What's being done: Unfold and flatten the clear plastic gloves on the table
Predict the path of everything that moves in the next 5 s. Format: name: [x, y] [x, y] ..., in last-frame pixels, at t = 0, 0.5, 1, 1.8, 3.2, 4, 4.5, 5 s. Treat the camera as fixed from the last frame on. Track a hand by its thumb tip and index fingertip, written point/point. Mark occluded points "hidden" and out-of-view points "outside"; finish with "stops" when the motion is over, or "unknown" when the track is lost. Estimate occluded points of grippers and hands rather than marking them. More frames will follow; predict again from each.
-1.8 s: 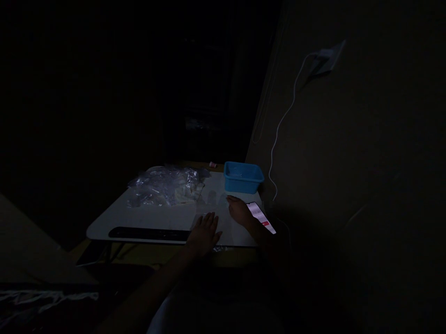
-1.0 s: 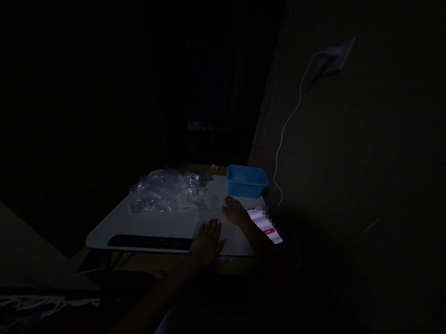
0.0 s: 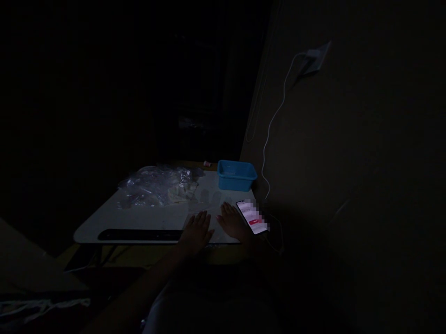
left hand: [212, 230]/[210, 217] [212, 230]/[209, 217] [211, 230]/[210, 217] [212, 231]/[213, 218] [194, 207]/[194, 203] [197, 213]/[194, 204] [187, 214]/[189, 210] [192, 223]/[197, 213]
right hand: [217, 217]/[221, 206] [218, 206]/[224, 198] [213, 221]/[215, 209] [213, 216]/[215, 205] [214, 215]/[215, 204] [213, 222]/[206, 216] stops

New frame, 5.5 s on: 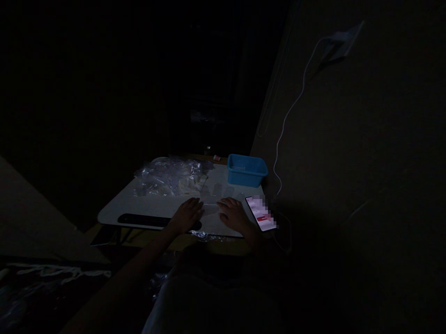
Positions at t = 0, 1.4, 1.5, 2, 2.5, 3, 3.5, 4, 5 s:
left hand: [201, 212]/[205, 204] [199, 212]/[203, 203] [199, 212]/[202, 203] [199, 212]/[203, 203] [197, 212]/[200, 206] [195, 209]/[200, 204] [195, 214]/[199, 206] [197, 208]/[201, 206] [194, 220]/[200, 205]

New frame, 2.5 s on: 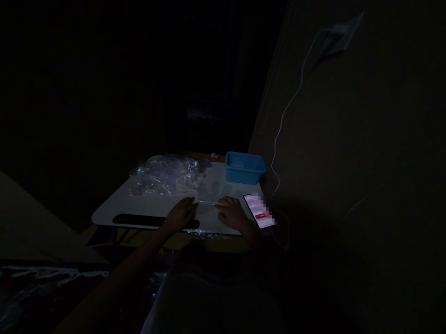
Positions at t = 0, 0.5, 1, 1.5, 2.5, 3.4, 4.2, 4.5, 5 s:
left hand: [195, 211]/[198, 204] [193, 208]/[198, 202] [193, 212]/[197, 204] [195, 206]/[199, 204] [192, 219]/[198, 203] [203, 203]/[205, 195] [200, 198]/[203, 193] stops
right hand: [220, 214]/[214, 207] [220, 214]/[214, 207] [220, 214]/[214, 207] [220, 214]/[214, 207] [220, 214]/[214, 207] [228, 205]/[222, 195] [239, 190]/[243, 189] unknown

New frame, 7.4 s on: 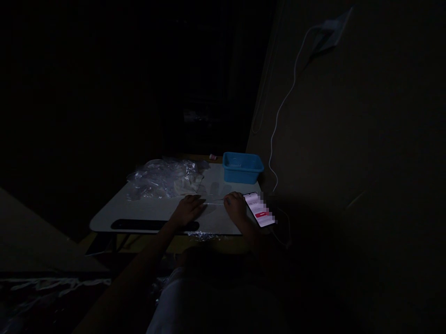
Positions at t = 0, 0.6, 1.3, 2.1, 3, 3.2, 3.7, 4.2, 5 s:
left hand: [203, 205]/[206, 202] [204, 207]/[207, 200] [214, 204]/[215, 200] [215, 207]/[217, 199] stops
right hand: [226, 200]/[225, 200] [218, 202]/[216, 203] [230, 201]/[223, 195] [231, 207]/[224, 204] [234, 206]/[226, 202] [232, 207]/[226, 203] [233, 209]/[226, 206] [236, 215]/[228, 213] [234, 214]/[227, 206]

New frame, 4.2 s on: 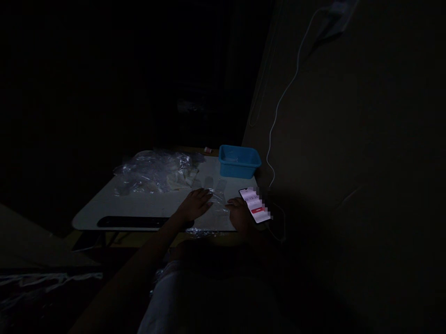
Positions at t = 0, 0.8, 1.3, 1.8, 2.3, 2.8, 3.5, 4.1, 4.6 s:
left hand: [211, 204]/[212, 195] [210, 204]/[213, 195] [211, 204]/[213, 195] [175, 182]/[182, 178] [187, 190]/[188, 194] [188, 196]/[188, 197] [183, 227]/[196, 213] [185, 229]/[198, 219] [194, 220]/[201, 215]
right hand: [232, 211]/[223, 209] [229, 209]/[222, 201] [223, 203]/[221, 197] [224, 204]/[220, 200] [225, 206]/[220, 202] [227, 205]/[222, 201] [231, 224]/[221, 210] [225, 228]/[221, 212] [226, 212]/[220, 211]

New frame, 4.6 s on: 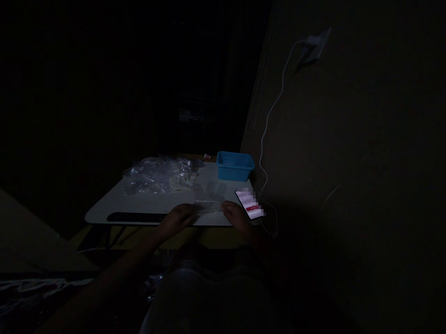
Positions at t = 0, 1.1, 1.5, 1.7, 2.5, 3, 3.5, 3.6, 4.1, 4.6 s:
left hand: [194, 217]/[200, 212] [190, 201]/[190, 204] [189, 202]/[185, 199] [194, 200]/[190, 193] [193, 212]/[193, 198] [191, 213]/[194, 202] [191, 214]/[195, 205] stops
right hand: [223, 210]/[217, 210] [221, 206]/[218, 205] [220, 206]/[216, 203] [223, 201]/[221, 195] [226, 201]/[228, 194] [223, 207]/[225, 199] stops

